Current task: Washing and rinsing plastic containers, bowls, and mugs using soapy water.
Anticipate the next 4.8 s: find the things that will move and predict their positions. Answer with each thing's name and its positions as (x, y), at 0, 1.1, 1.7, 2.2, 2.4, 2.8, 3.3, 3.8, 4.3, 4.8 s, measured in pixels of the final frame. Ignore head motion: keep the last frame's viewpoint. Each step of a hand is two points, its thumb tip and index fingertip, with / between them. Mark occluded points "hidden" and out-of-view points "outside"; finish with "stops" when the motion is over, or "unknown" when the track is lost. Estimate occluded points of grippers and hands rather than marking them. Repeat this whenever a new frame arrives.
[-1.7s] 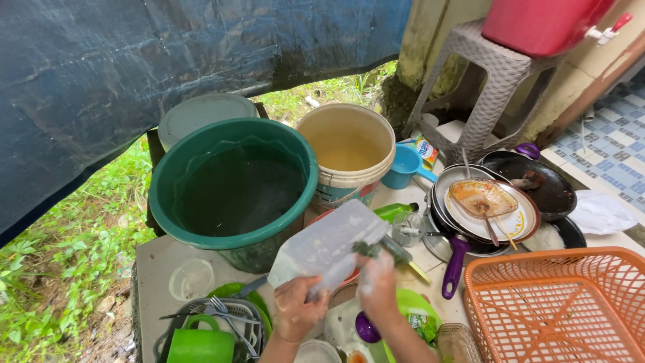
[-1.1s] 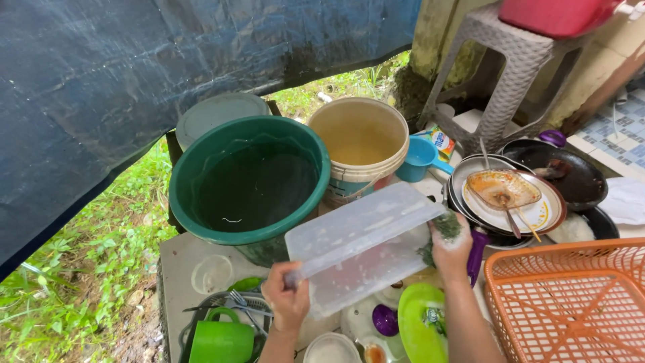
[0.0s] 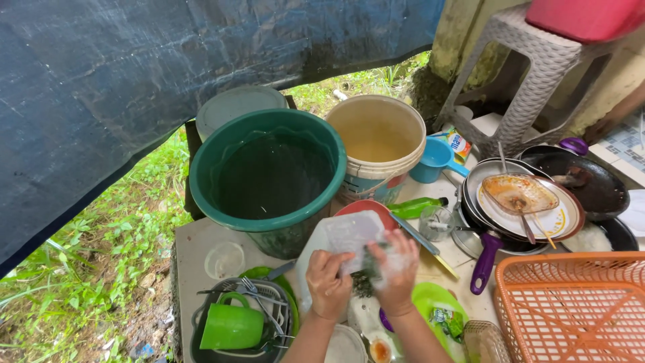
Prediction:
clear rectangular plastic container: (343, 248) (350, 269) (336, 260) (337, 264) (339, 283) (317, 284) (340, 267) (355, 254) (366, 254) (369, 247)
dark green scouring pad: (369, 268) (409, 274) (342, 276) (338, 272) (367, 258) (340, 296) (355, 273) (359, 277) (402, 253) (440, 231)
left hand: (340, 271)/(348, 254) (340, 265)/(335, 240) (325, 254)/(314, 244) (327, 256)/(321, 241) (330, 265)/(324, 249) (336, 258)/(323, 269) (300, 252)/(294, 271) (282, 240)/(291, 256) (302, 252)/(316, 253) (309, 263)/(328, 251)
right hand: (367, 263)/(365, 243) (409, 260)/(406, 240) (332, 292)/(345, 266) (344, 292)/(340, 264) (358, 273)/(367, 253) (342, 284)/(350, 271) (360, 272)/(358, 258) (358, 268)/(364, 254) (388, 235)/(390, 238) (414, 227)/(416, 231)

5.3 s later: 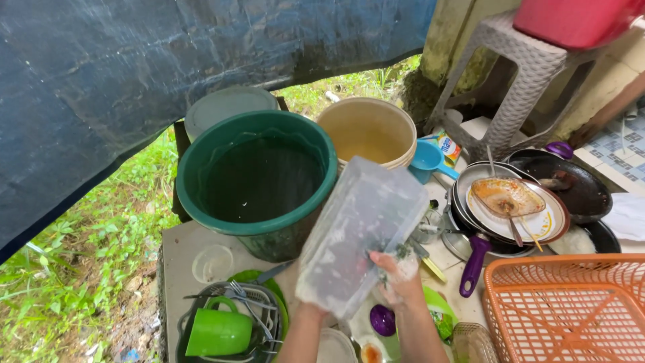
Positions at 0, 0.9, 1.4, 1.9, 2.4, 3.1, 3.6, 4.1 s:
clear rectangular plastic container: (361, 236) (374, 281) (378, 277) (381, 283) (371, 289) (364, 291) (361, 289) (357, 280)
dark green scouring pad: (399, 254) (334, 245) (338, 238) (348, 245) (349, 239) (379, 237) (362, 239) (389, 232)
left hand: (321, 260)/(336, 252) (319, 264)/(313, 231) (332, 258)/(323, 229) (337, 258)/(333, 234) (343, 255)/(332, 229) (359, 271)/(335, 234) (355, 271)/(330, 235) (351, 273)/(324, 236)
right hand: (378, 259)/(381, 242) (335, 249)/(334, 235) (338, 250)/(337, 236) (343, 246)/(350, 237) (354, 264)/(341, 246) (380, 253)/(370, 241) (373, 257)/(365, 237) (385, 250)/(388, 223)

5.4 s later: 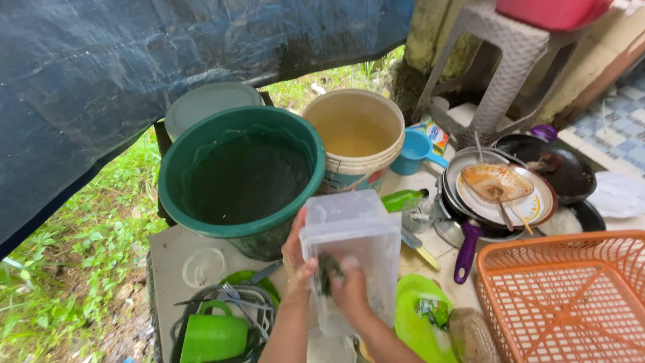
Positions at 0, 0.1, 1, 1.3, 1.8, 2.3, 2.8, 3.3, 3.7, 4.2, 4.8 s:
clear rectangular plastic container: (353, 258) (351, 251) (364, 266) (342, 255) (360, 242) (354, 212) (381, 220) (389, 216) (388, 217) (375, 220) (367, 214)
dark green scouring pad: (328, 270) (324, 258) (335, 237) (321, 263) (341, 279) (348, 259) (351, 252) (349, 245) (348, 247) (341, 267) (345, 258)
left hand: (314, 260)/(305, 210) (310, 255)/(299, 206) (324, 258)/(312, 209) (301, 254)/(286, 208) (326, 263)/(293, 196) (329, 280)/(323, 229) (332, 279)/(329, 225) (333, 272)/(333, 217) (335, 271)/(336, 218) (336, 273)/(336, 228) (331, 267)/(331, 224)
right hand: (331, 281)/(323, 264) (326, 278)/(322, 255) (339, 243)/(344, 217) (333, 283)/(321, 263) (345, 313)/(326, 289) (347, 282)/(342, 266) (354, 269)/(351, 260) (342, 262)/(336, 257) (349, 264)/(348, 259) (342, 280)/(336, 272) (344, 265)/(339, 256)

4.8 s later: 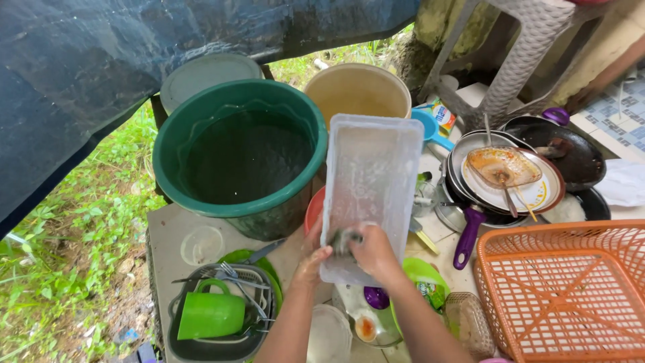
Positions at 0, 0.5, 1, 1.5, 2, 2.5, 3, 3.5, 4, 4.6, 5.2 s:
clear rectangular plastic container: (369, 198) (368, 200) (376, 199) (398, 214) (388, 203) (382, 202) (399, 223) (379, 212) (384, 221) (386, 221) (401, 223)
dark green scouring pad: (345, 241) (351, 245) (343, 247) (353, 249) (363, 252) (329, 242) (344, 237) (346, 236) hidden hidden (337, 243)
left hand: (330, 250)/(331, 206) (328, 254)/(322, 207) (343, 252)/(338, 215) (355, 255)/(347, 207) (361, 252)/(327, 197) (323, 253)/(301, 218) (340, 237)/(330, 227) (309, 235)/(303, 235) (328, 246)/(319, 240) (339, 250)/(328, 240) (312, 225)/(304, 222)
right hand: (344, 248)/(338, 239) (352, 255)/(344, 249) (347, 241)/(342, 228) (345, 259)/(337, 250) (371, 273)/(360, 257) (347, 264)/(337, 248) (344, 263)/(338, 244) (361, 258)/(354, 245) (357, 272)/(349, 255) (364, 242)/(366, 227) (349, 271)/(331, 245)

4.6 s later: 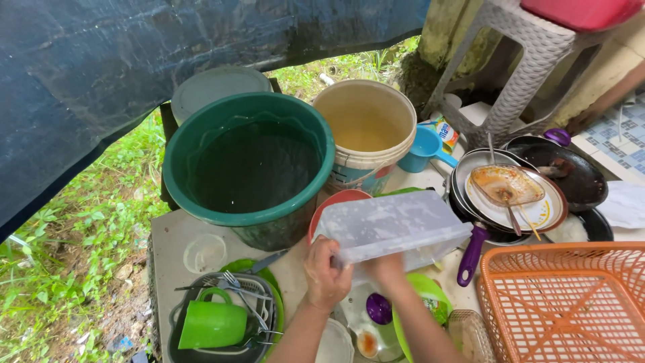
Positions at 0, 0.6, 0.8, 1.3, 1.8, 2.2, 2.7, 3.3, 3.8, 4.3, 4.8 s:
clear rectangular plastic container: (391, 230) (406, 232) (407, 231) (414, 220) (415, 217) (418, 263) (415, 277) (417, 275) (415, 270) (401, 248) (398, 247)
dark green scouring pad: hidden (341, 250) (359, 261) (369, 245) (370, 248) (370, 242) (355, 253) (354, 254) (365, 259) (348, 254) (345, 246)
left hand: (343, 257)/(333, 247) (317, 232)/(309, 229) (316, 195)/(315, 195) (323, 178)/(322, 186) (356, 245)/(326, 210) (344, 261)/(345, 225) (348, 273)/(347, 226) (338, 272)/(346, 226) (335, 267)/(339, 225) (327, 261)/(330, 232) (335, 261)/(324, 231)
right hand: (367, 250)/(369, 235) (352, 279)/(335, 253) (371, 272)/(357, 256) (374, 259)/(360, 246) (379, 262)/(371, 249) (363, 243)/(366, 226) (354, 272)/(343, 261) (357, 271)/(346, 260) (369, 272)/(364, 257) (348, 272)/(341, 259) (357, 251)/(350, 235)

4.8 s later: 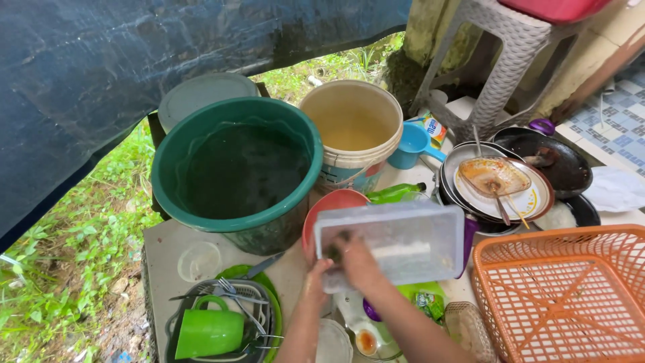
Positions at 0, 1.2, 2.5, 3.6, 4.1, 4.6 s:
clear rectangular plastic container: (389, 246) (387, 251) (370, 224) (361, 226) (363, 225) (373, 225)
dark green scouring pad: (337, 248) (326, 250) (362, 272) (348, 288) (348, 276) (354, 280)
left hand: (327, 263)/(315, 234) (319, 264)/(316, 229) (366, 258)/(327, 224) (341, 253)/(321, 206) (342, 253)/(317, 207) (350, 253)/(322, 206)
right hand: (349, 252)/(341, 237) (331, 261)/(322, 246) (361, 295)/(363, 272) (354, 296)/(345, 286) (353, 287)/(346, 282) (349, 280)/(342, 273)

